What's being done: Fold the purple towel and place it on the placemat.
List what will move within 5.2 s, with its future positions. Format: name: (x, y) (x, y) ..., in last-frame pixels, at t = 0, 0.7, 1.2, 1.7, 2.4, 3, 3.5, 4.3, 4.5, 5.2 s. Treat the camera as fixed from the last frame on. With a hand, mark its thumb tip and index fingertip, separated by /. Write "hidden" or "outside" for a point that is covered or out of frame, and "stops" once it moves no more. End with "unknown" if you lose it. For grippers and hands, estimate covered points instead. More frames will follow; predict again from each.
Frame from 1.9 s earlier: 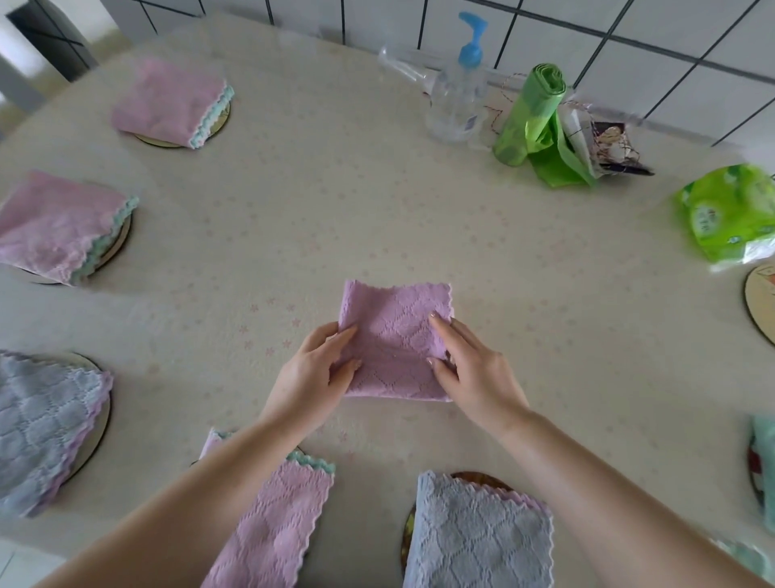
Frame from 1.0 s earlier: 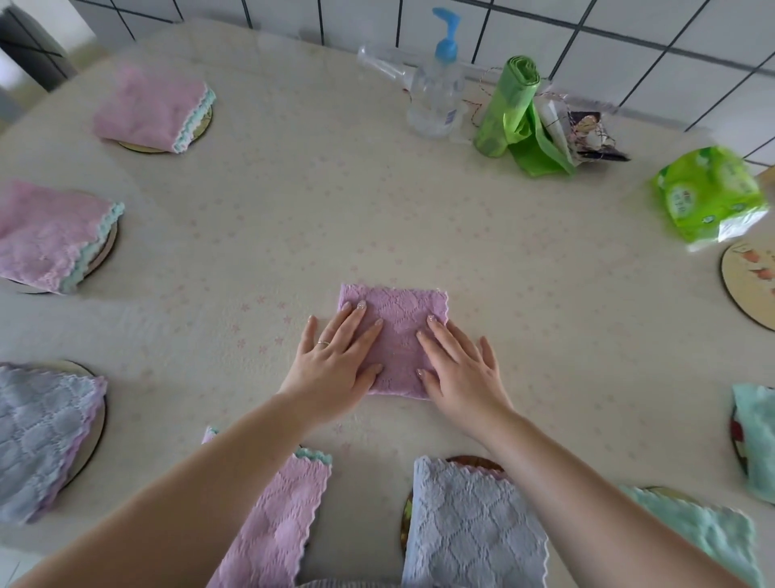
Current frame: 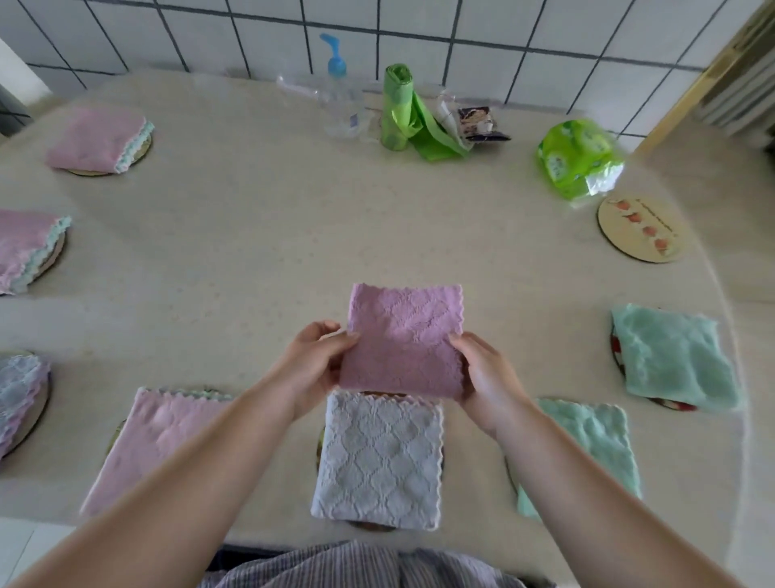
purple towel: (403, 341) (661, 268) (647, 225) (645, 228) (648, 222) stops
mint green towel: (587, 451) (587, 451) (587, 451) (587, 451) (587, 451) (587, 451) (581, 465) stops
gray towel: (380, 459) (380, 459) (380, 459) (380, 459) (380, 459) (380, 459) (380, 459) (380, 459) (380, 459) (397, 449)
left hand: (357, 338)/(343, 331) (625, 264)/(643, 239) (630, 219)/(627, 201) (626, 233)/(616, 214) (636, 343)/(632, 340) (623, 345)/(613, 335) (534, 433)/(530, 416) (483, 457)/(484, 429) (353, 426)/(358, 412) (342, 453)/(342, 446)
right hand: (446, 340)/(440, 343) (712, 285)/(711, 265) (689, 241)/(672, 217) (685, 240)/(675, 227) (715, 360)/(713, 333) (718, 363)/(722, 331) (647, 470)/(635, 435) (642, 474)/(639, 441) (545, 468)/(544, 438) (439, 453)/(454, 426)

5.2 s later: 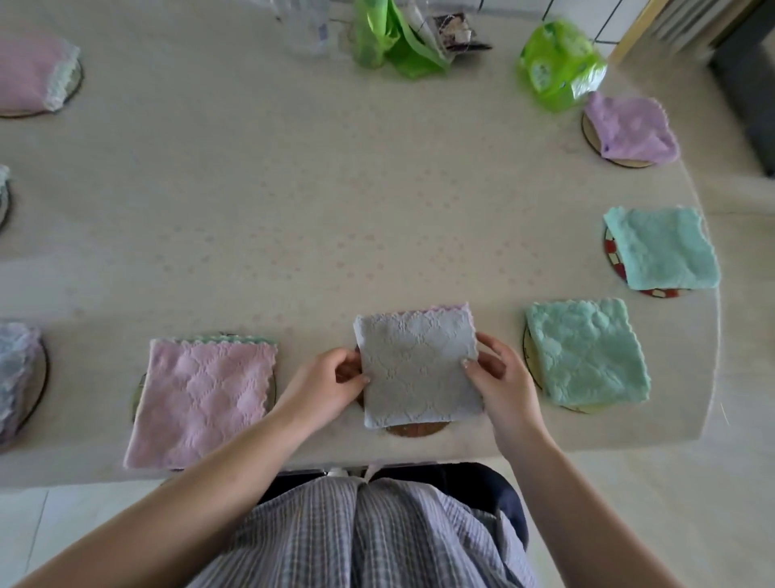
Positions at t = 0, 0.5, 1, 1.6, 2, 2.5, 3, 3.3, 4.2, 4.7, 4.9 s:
pink towel with green trim: (203, 400) (203, 400) (203, 400) (212, 402) (213, 402) (216, 402) (234, 398) stops
gray towel: (14, 376) (14, 376) (14, 376) (14, 376) (14, 376) (14, 376) (14, 376) (2, 391) outside stops
left hand: (371, 374)/(370, 367) (387, 393)/(384, 349) (174, 353)/(189, 343) (157, 385)/(134, 406) (149, 390)/(123, 400) (184, 442)/(183, 360) outside outside outside outside outside
right hand: (462, 360)/(473, 334) (426, 382)/(434, 334) (296, 398)/(297, 365) (254, 403)/(242, 377) (255, 401)/(241, 373) (215, 419)/(253, 355) (27, 380)/(65, 350) (7, 374)/(35, 351) outside/(20, 297) outside outside

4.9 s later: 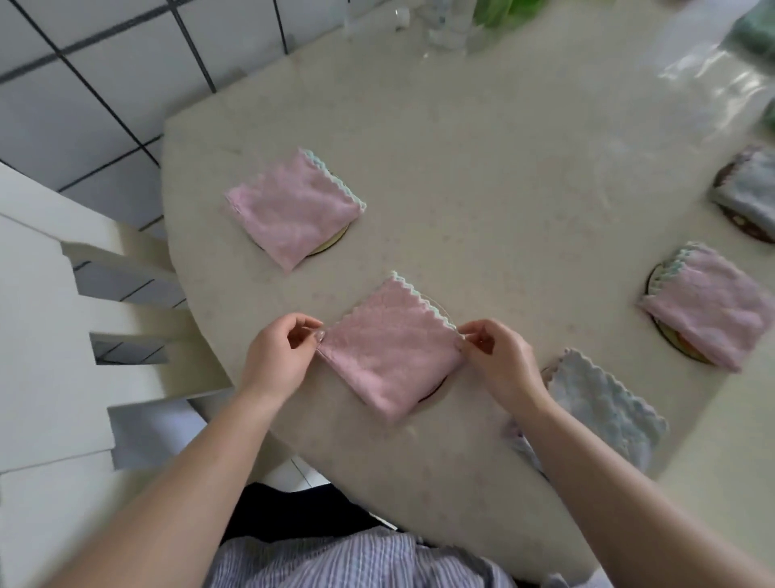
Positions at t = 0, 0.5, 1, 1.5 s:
left hand: (319, 334)/(321, 330) (281, 247)/(265, 249) (270, 227)/(253, 212) (293, 225)/(253, 186)
right hand: (459, 342)/(457, 335) (374, 231)/(373, 221) (355, 204)/(346, 200) (308, 218)/(311, 175)

